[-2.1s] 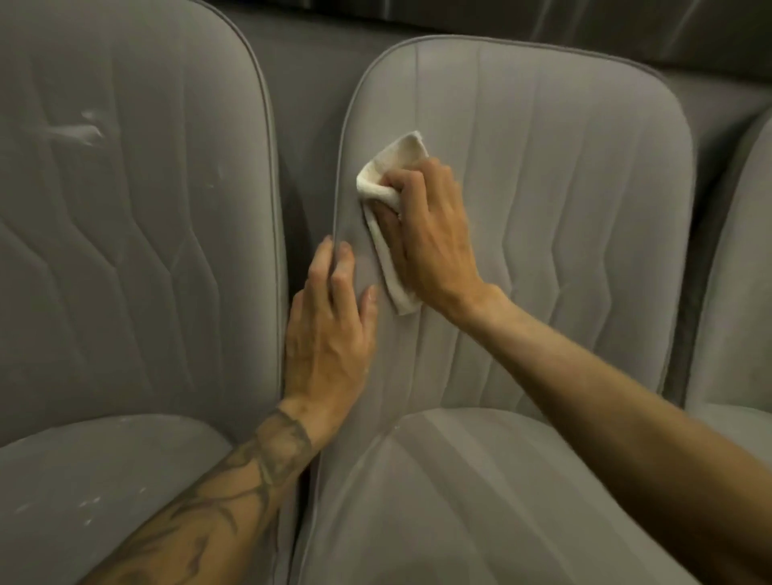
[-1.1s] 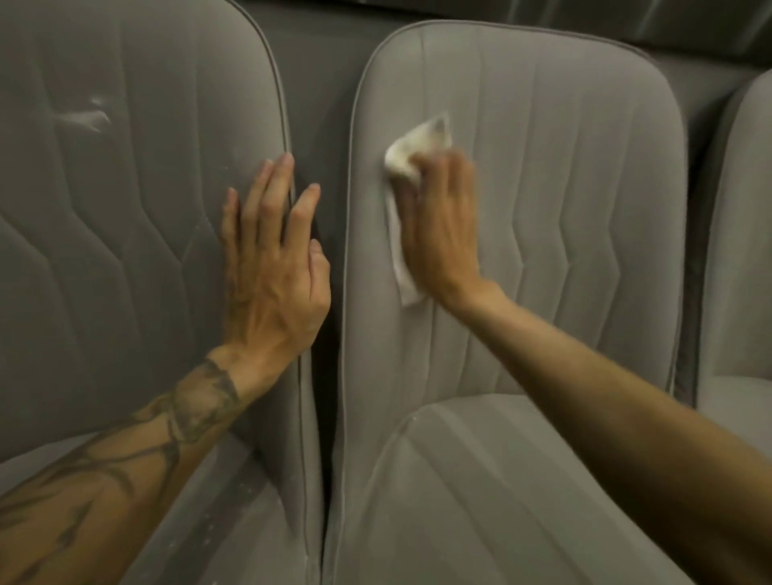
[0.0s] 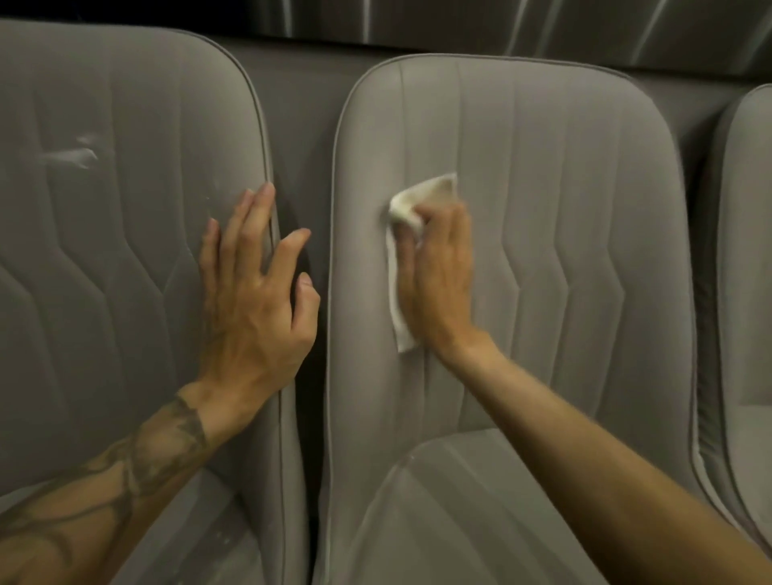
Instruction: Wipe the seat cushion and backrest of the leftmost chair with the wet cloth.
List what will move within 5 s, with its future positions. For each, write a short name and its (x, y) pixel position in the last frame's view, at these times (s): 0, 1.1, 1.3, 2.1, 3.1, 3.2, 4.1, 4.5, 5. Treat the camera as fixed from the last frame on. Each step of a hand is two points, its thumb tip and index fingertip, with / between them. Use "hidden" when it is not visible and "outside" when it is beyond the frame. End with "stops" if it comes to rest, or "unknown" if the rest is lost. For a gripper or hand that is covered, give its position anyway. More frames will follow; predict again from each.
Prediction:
white wet cloth: (411, 232) (365, 301) (370, 260) (418, 499) outside outside (163, 552) (171, 544) (66, 582)
left hand: (298, 277)/(298, 233) (293, 276)/(294, 242) (293, 279)/(295, 245) (299, 335)/(293, 283) outside/(80, 569) outside/(28, 563) outside outside outside
right hand: (404, 221)/(414, 214) (348, 310)/(357, 285) (359, 256)/(369, 244) (395, 470)/(400, 463) outside (150, 583)/(190, 563) (166, 532)/(195, 514) (177, 519)/(208, 498) (59, 559)/(103, 532)

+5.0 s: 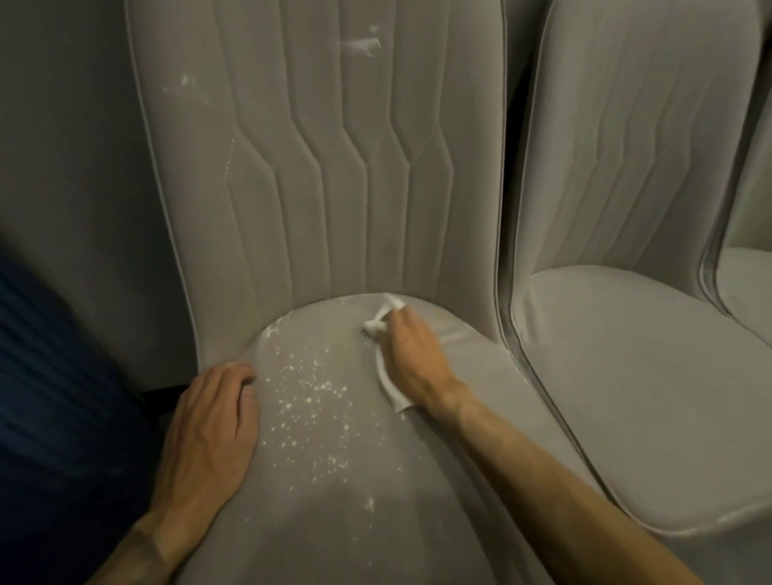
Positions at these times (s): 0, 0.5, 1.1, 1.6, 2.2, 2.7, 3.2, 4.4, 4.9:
white wet cloth: (384, 345) (362, 382) (455, 369) (462, 372) (361, 360) (304, 393) (303, 395) (405, 417) (456, 449)
right hand: (381, 333)/(387, 323) (353, 370)/(364, 365) (454, 355)/(460, 347) (467, 352)/(476, 352) (354, 346)/(365, 340) (300, 378)/(314, 375) (300, 382)/(308, 376) (401, 409)/(402, 399) (450, 439)/(455, 431)

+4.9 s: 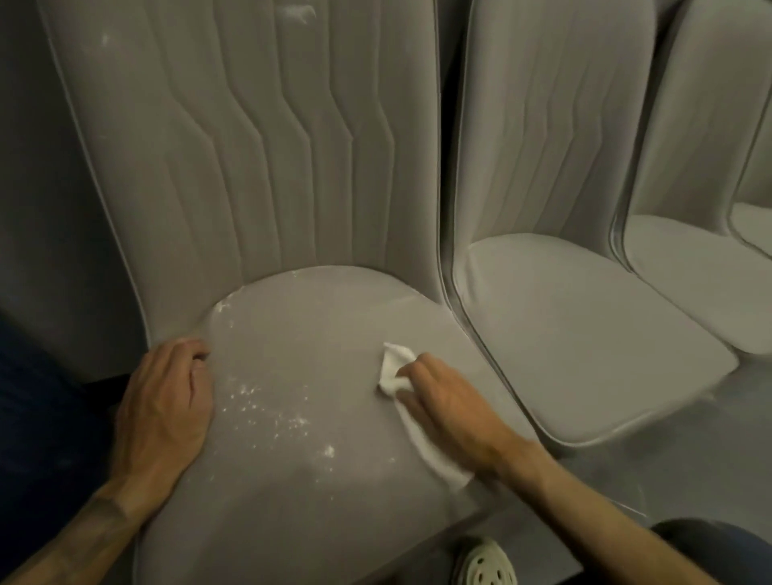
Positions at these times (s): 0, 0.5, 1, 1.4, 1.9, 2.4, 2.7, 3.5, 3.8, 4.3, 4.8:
white wet cloth: (404, 398) (452, 401) (421, 433) (376, 427) (382, 366) (374, 333) (325, 359) (270, 330) (309, 304) (215, 357) (188, 423)
left hand: (195, 364)/(207, 362) (198, 365)/(205, 366) (196, 364)/(206, 367) (189, 365)/(201, 368) (187, 364)/(200, 366) (186, 364)/(198, 366) (187, 364)/(198, 366) (189, 362)/(201, 361) (187, 361)/(200, 362) (154, 328)/(151, 299) (159, 298)/(160, 268)
right hand: (398, 389)/(403, 384) (447, 386)/(452, 383) (419, 419)/(427, 418) (376, 418)/(381, 412) (381, 345)/(392, 347) (371, 313)/(383, 310) (321, 350)/(327, 339) (264, 318)/(279, 315) (304, 283)/(314, 277) (205, 352)/(219, 344) (173, 412)/(182, 407)

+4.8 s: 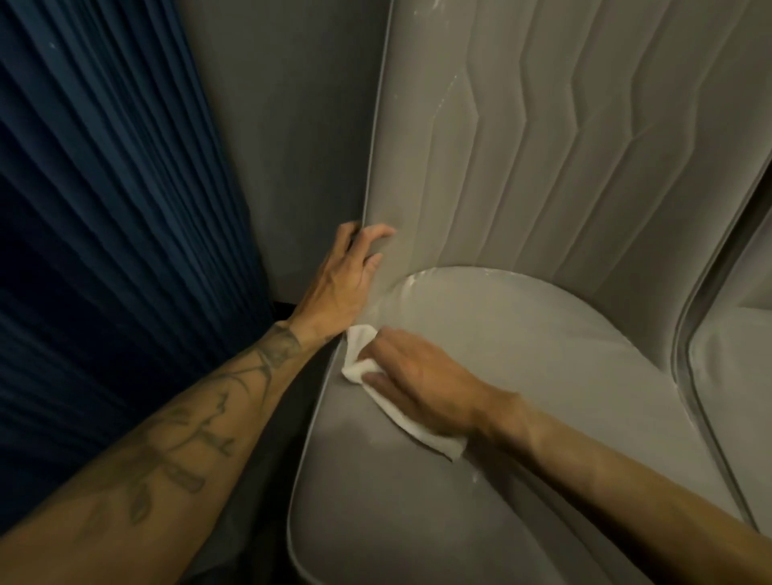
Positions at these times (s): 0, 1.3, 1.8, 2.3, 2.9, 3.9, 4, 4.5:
white wet cloth: (372, 384) (376, 422) (442, 382) (495, 407) (343, 494) (515, 510) (381, 486) (311, 504)
left hand: (376, 259)/(386, 232) (373, 318)/(371, 273) (372, 318)/(371, 278) (373, 318)/(371, 279) (373, 319)/(370, 278) (373, 318)/(371, 279) (373, 317)/(370, 278) (322, 340)/(323, 309)
right hand: (365, 368)/(369, 366) (372, 409)/(386, 404) (443, 363)/(456, 360) (497, 392)/(509, 393) (334, 523)/(343, 498) (507, 512)/(485, 503) (376, 511)/(376, 494) (310, 538)/(320, 521)

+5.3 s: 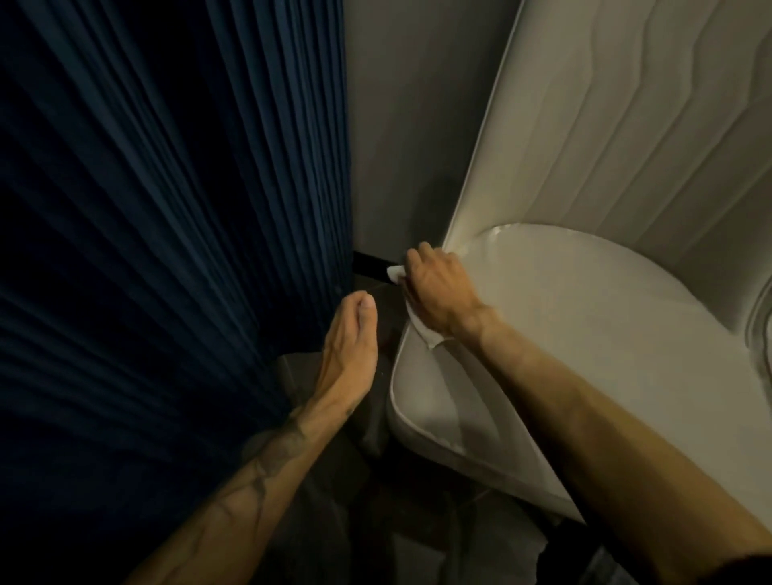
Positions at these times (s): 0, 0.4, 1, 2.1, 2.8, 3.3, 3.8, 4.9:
white wet cloth: (410, 304) (409, 386) (389, 370) (428, 400) (598, 389) (603, 317) (641, 289) (547, 247)
left hand: (364, 296)/(367, 288) (394, 301)/(389, 291) (444, 308)/(446, 275) (442, 307)/(446, 277) (461, 295)/(447, 291) (467, 284)/(452, 282) (498, 306)/(473, 297) (490, 316)/(475, 299)
right hand: (403, 268)/(411, 260) (405, 378)/(414, 368) (389, 385)/(396, 381) (427, 441)/(436, 427) (598, 369)/(610, 376) (614, 305)/(620, 307) (666, 286)/(666, 286) (563, 231)/(550, 221)

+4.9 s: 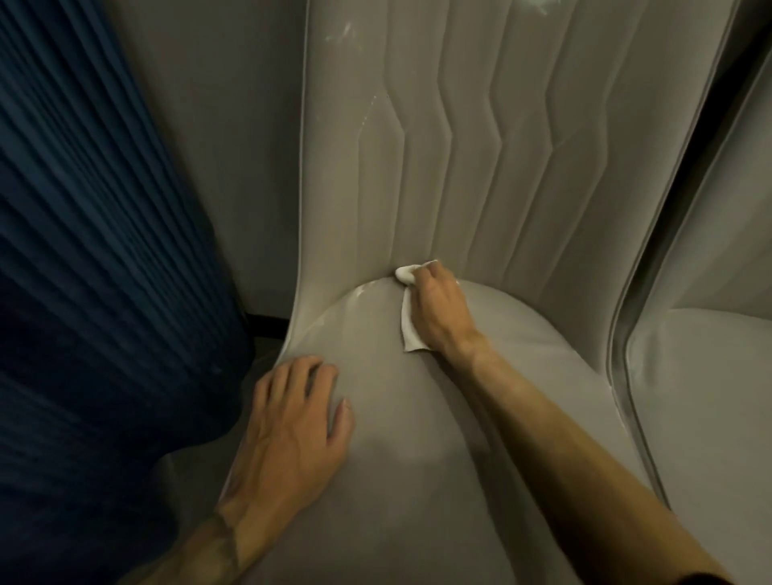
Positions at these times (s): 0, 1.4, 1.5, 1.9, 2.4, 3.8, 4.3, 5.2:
white wet cloth: (411, 302) (349, 308) (325, 332) (314, 349) (328, 334) (213, 493) (254, 539) (392, 334)
left hand: (340, 404)/(329, 380) (336, 400)/(328, 381) (338, 402)/(326, 380) (335, 402)/(324, 383) (285, 400)/(281, 397) (221, 476)/(230, 499) (254, 412)/(255, 398) (338, 346)/(325, 321)
right hand: (422, 283)/(411, 272) (345, 304)/(338, 299) (322, 330)/(314, 324) (314, 344)/(308, 343) (327, 325)/(324, 320) (223, 473)/(214, 464) (255, 532)/(260, 523) (403, 328)/(398, 314)

